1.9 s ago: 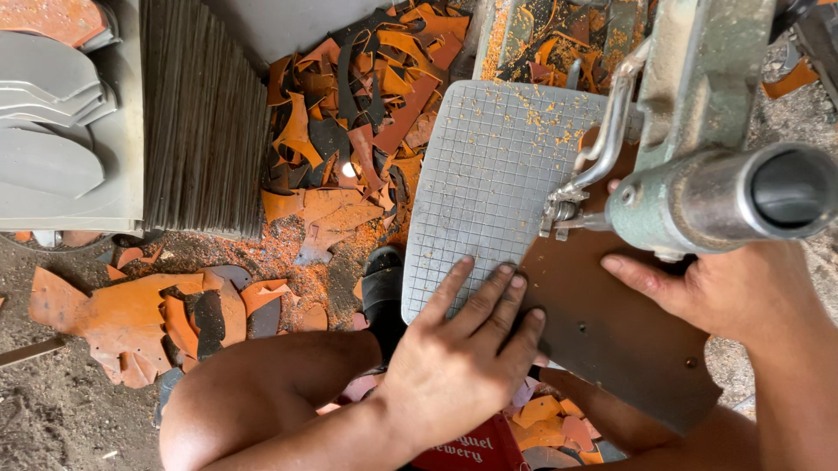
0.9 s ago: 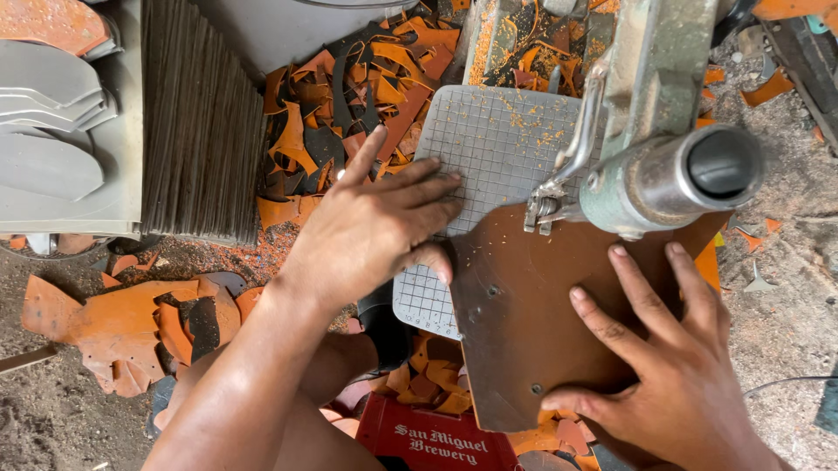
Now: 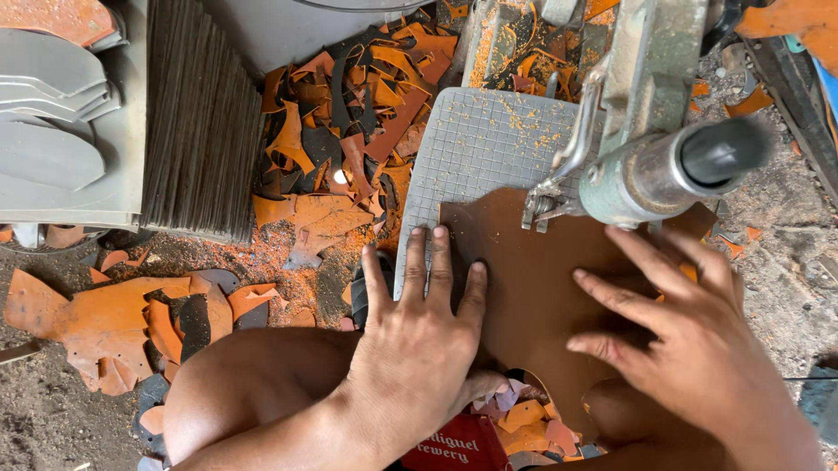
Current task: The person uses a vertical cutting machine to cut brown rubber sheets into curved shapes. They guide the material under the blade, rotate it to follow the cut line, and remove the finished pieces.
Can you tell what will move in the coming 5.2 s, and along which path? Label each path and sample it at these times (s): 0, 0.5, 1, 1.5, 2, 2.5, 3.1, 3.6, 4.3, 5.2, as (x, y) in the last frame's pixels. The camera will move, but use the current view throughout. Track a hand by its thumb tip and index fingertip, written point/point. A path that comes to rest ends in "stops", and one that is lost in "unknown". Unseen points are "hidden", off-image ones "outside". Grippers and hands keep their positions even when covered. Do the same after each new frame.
brown rubber sheet: (543, 281) (502, 270) (479, 247) (486, 236) (484, 231) (486, 214) (489, 197) (491, 178) (519, 149) (546, 117)
left hand: (499, 386)/(475, 263) (410, 314)/(408, 207) (528, 412)/(470, 299) (538, 370)/(485, 250) (552, 353)/(486, 236) (546, 330)/(498, 216) (544, 312)/(502, 195) (542, 296)/(507, 174) (534, 255)/(527, 140) (530, 158)/(572, 115)
right hand: (582, 350)/(587, 288) (592, 332)/(582, 282) (618, 327)/(582, 304) (604, 322)/(583, 300) (611, 320)/(590, 297) (605, 308)/(589, 287) (597, 299)/(585, 275) (580, 280)/(586, 257) (564, 261)/(586, 214) (552, 250)/(580, 222)

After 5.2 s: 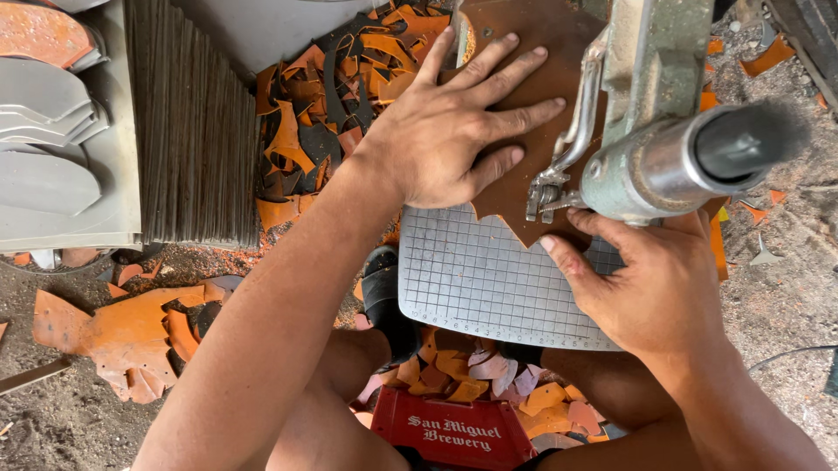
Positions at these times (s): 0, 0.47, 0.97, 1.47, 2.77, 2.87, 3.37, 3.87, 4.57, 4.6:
brown rubber sheet: (530, 111) (538, 103) (543, 94) (537, 81) (664, 136) (677, 163) (671, 199) (674, 179) (678, 160) (678, 160)
left hand: (518, 155)/(558, 106) (520, 103)/(556, 54) (527, 62)/(562, 8) (500, 31)/outside (550, 358)/(511, 233) (550, 357)/(507, 232) (552, 346)/(503, 225) (558, 321)/(504, 214) (567, 283)/(502, 186) (568, 281)/(502, 186)
right hand: (548, 251)/(575, 219) (561, 268)/(578, 221) (558, 255)/(586, 214) (582, 259)/(619, 197) (580, 259)/(590, 179) (567, 266)/(585, 181) (551, 258)/(588, 188) (555, 244)/(591, 175) (550, 231)/(584, 142) (550, 231)/(583, 141)

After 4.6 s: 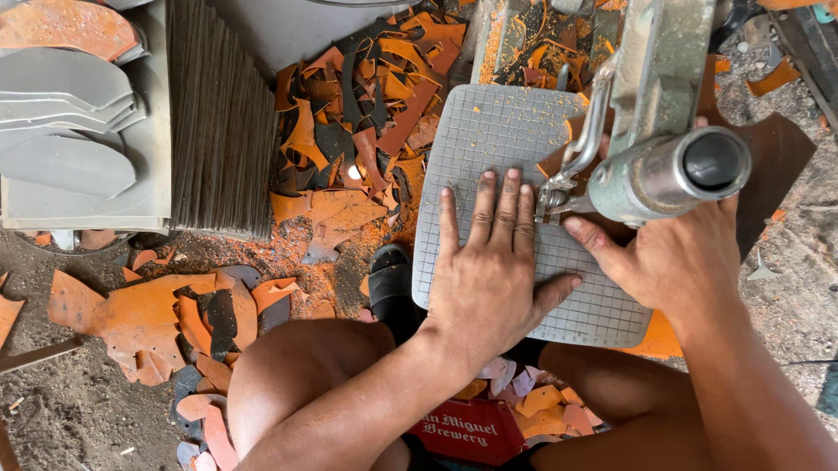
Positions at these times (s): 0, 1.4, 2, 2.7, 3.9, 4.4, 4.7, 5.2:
brown rubber sheet: (687, 170) (589, 64) (552, 62) (514, 152) (490, 127) (492, 128) (495, 153) (487, 160)
left hand: (578, 279)/(521, 187) (527, 152)/(552, 102) (499, 159)/(518, 107) (466, 257)/(491, 215) (516, 263)/(530, 163) (518, 265)/(531, 164) (529, 295)/(533, 187) (523, 289)/(523, 196)
right hand: (563, 232)/(599, 149) (662, 145)/(674, 148) (649, 144)/(651, 119) (550, 284)/(564, 254) (579, 242)/(590, 221) (579, 246)/(590, 223) (560, 276)/(596, 245) (588, 272)/(594, 247)

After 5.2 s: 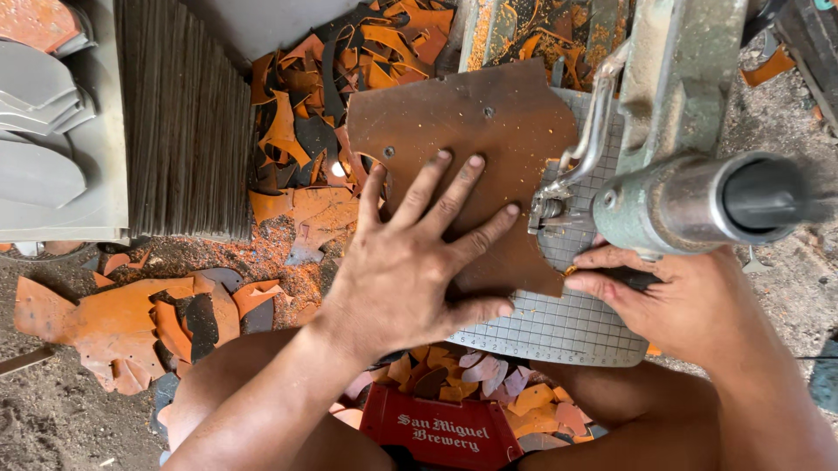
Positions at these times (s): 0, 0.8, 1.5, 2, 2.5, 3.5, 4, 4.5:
brown rubber sheet: (469, 170) (479, 132) (436, 155) (423, 198) (418, 220) (419, 262) (444, 293) (510, 333)
left hand: (509, 312)/(508, 212) (500, 274)/(513, 177) (515, 272)/(498, 179) (495, 315)/(497, 235) (499, 313)/(501, 269) (545, 338)/(534, 283) (613, 419)/(594, 390) (468, 359)/(449, 268)
right hand: (579, 290)/(585, 263) (569, 251)/(592, 231) (601, 218)/(594, 192) (603, 195)/(601, 168) (605, 173)/(608, 146) (611, 189)/(625, 158) (562, 299)/(563, 261) (577, 285)/(583, 254)

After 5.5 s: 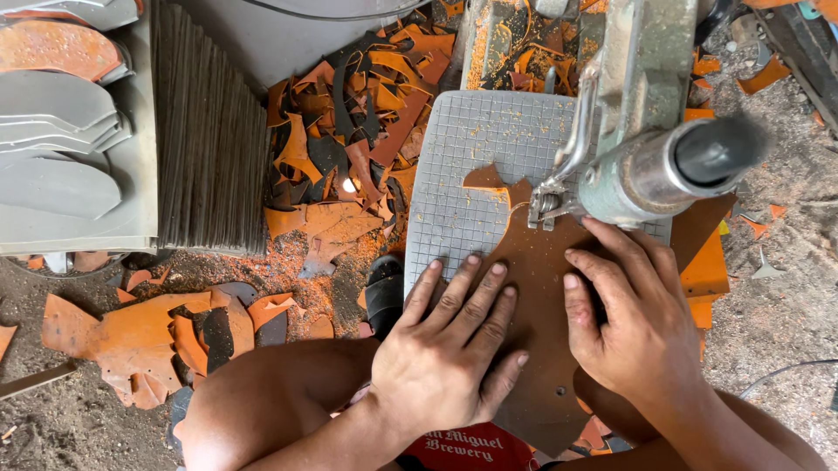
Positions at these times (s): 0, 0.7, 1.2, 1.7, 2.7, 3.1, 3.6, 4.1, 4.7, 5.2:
brown rubber sheet: (550, 301) (548, 295) (550, 281) (557, 271) (544, 269) (538, 254) (545, 237) (548, 224) (544, 208) (535, 184)
left hand: (520, 354)/(505, 289) (518, 331)/(510, 275) (527, 324)/(515, 267) (532, 310)/(519, 255) (474, 369)/(458, 290) (506, 371)/(473, 288) (520, 360)/(481, 277) (547, 350)/(499, 274) (583, 331)/(521, 270) (601, 305)/(535, 259)
right hand: (570, 280)/(574, 253) (581, 256)/(571, 234) (582, 239)/(573, 217) (583, 215)/(580, 196) (529, 326)/(564, 291) (566, 296)/(571, 270) (581, 275)/(574, 248) (609, 230)/(600, 207) (619, 193)/(619, 182) (609, 162)/(618, 120)

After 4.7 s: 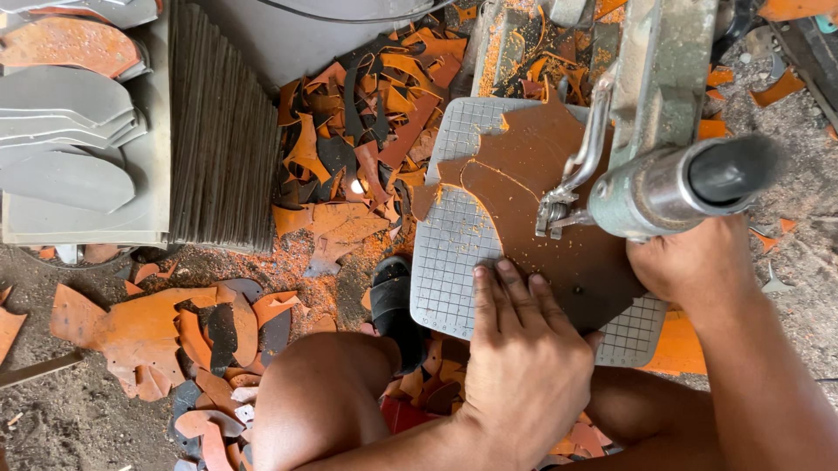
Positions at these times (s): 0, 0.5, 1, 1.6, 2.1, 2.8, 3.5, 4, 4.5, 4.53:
brown rubber sheet: (557, 216) (549, 192) (540, 178) (547, 183) (528, 184) (518, 172) (529, 152) (526, 120) (513, 132) (514, 132)
left hand: (591, 341)/(531, 278) (611, 315)/(545, 266) (616, 310)/(558, 256) (501, 281)/(495, 239) (523, 246)/(505, 157) (517, 225)/(492, 146) (517, 200)/(505, 125) (519, 174)/(502, 101) (433, 122)/(420, 119) (433, 121)/(419, 118)
right hand: (633, 203)/(633, 192) (624, 171)/(635, 130) (631, 126)/(637, 113) (582, 256)/(601, 211) (604, 236)/(610, 215) (603, 208)/(594, 168) (588, 191)/(583, 161) (585, 197)/(586, 170) (560, 323)/(561, 258) (533, 336)/(532, 254)

